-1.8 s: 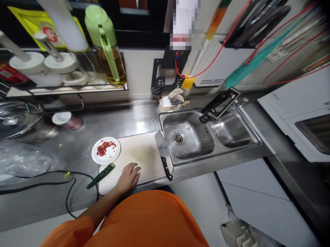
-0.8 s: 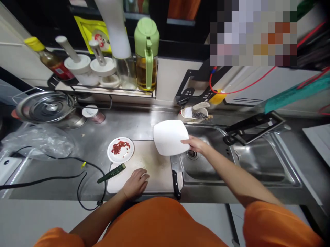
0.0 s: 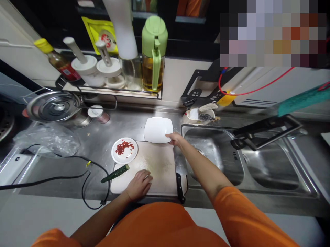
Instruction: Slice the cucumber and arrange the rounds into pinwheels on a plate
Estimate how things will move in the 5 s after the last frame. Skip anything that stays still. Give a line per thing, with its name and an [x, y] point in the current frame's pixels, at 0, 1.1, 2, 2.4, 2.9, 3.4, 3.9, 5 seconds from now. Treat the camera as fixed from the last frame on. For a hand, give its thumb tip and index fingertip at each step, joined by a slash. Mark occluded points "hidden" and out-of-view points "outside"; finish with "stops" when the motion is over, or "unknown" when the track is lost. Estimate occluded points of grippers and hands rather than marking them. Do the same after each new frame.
dark green cucumber: [115, 173] [115, 173] [149, 174] stops
black-handled kitchen knife: [179, 172] [178, 167] [167, 170] [166, 165] [166, 174] [166, 174] [166, 173] [163, 168]
left hand: [149, 183]/[153, 178] [123, 173]/[122, 167] [157, 173]/[159, 168] stops
right hand: [163, 134]/[166, 133] [176, 181]/[177, 175] [172, 183]/[170, 176] [173, 178]/[167, 170] [177, 191]/[169, 182] [178, 191]/[170, 182] [177, 189]/[170, 184] [171, 182]/[166, 178]

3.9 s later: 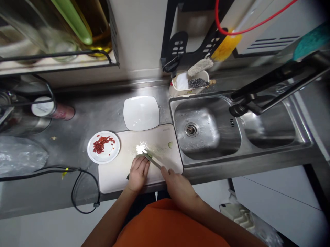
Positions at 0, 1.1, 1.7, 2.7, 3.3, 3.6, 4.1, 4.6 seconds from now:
black-handled kitchen knife: [156, 163] [152, 158] [154, 157] [158, 165] [154, 160] [152, 158] [155, 156] [158, 166]
right hand: [171, 176]/[163, 171] [165, 170]/[159, 166] [168, 171]/[161, 166] [173, 179]/[165, 175] [168, 174]/[162, 171] [164, 170]/[159, 166] [169, 172]/[162, 167] [174, 181]/[166, 177]

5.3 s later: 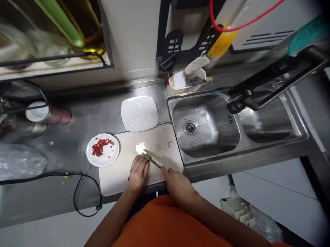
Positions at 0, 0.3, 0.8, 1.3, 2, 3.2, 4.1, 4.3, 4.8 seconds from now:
black-handled kitchen knife: [156, 163] [153, 159] [151, 157] [157, 164] [157, 164] [152, 156] [158, 166] [157, 166] [154, 163]
right hand: [171, 175]/[164, 173] [168, 171]/[162, 169] [164, 169]/[158, 166] [173, 179]/[164, 174] [172, 177]/[165, 175] [165, 169]/[159, 166] [173, 180]/[165, 177] [172, 179]/[165, 176] [169, 177]/[162, 174]

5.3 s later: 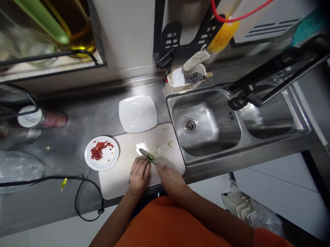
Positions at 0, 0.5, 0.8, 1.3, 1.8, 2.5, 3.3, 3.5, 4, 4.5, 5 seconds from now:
black-handled kitchen knife: [151, 160] [156, 156] [157, 168] [158, 168] [157, 167] [154, 163] [155, 156] [157, 159] [157, 168] [157, 168] [154, 164]
right hand: [165, 170]/[159, 169] [169, 172]/[163, 168] [173, 180]/[165, 177] [173, 180]/[166, 178] [172, 179]/[166, 177] [169, 175]/[162, 173] [167, 170]/[161, 166] [171, 175]/[164, 169] [171, 180]/[165, 178] [171, 179]/[165, 177] [169, 177]/[162, 175]

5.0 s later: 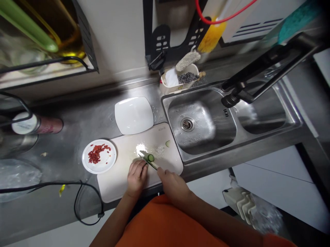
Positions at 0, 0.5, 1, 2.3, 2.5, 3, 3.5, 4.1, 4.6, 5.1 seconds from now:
dark green cucumber: [138, 170] [138, 170] [138, 169] [138, 171] [138, 170] [138, 170] [138, 170] [138, 170] [108, 185] [103, 188]
black-handled kitchen knife: [152, 164] [150, 162] [152, 157] [153, 166] [152, 165] [151, 163] [150, 162] [149, 160] [159, 159] [165, 159]
left hand: [146, 166]/[147, 162] [146, 166]/[148, 161] [145, 166]/[148, 161] [146, 166]/[147, 163] [145, 166]/[146, 163] [145, 166]/[146, 163] [145, 166]/[147, 163] [146, 166]/[148, 162] [116, 181]/[116, 174] [149, 170]/[148, 165]
right hand: [166, 176]/[160, 174] [163, 172]/[157, 170] [165, 170]/[159, 166] [167, 179]/[162, 178] [166, 178]/[162, 178] [164, 176]/[160, 174] [162, 173]/[157, 171] [160, 171]/[155, 168] [170, 167]/[164, 163] [171, 162]/[167, 160]

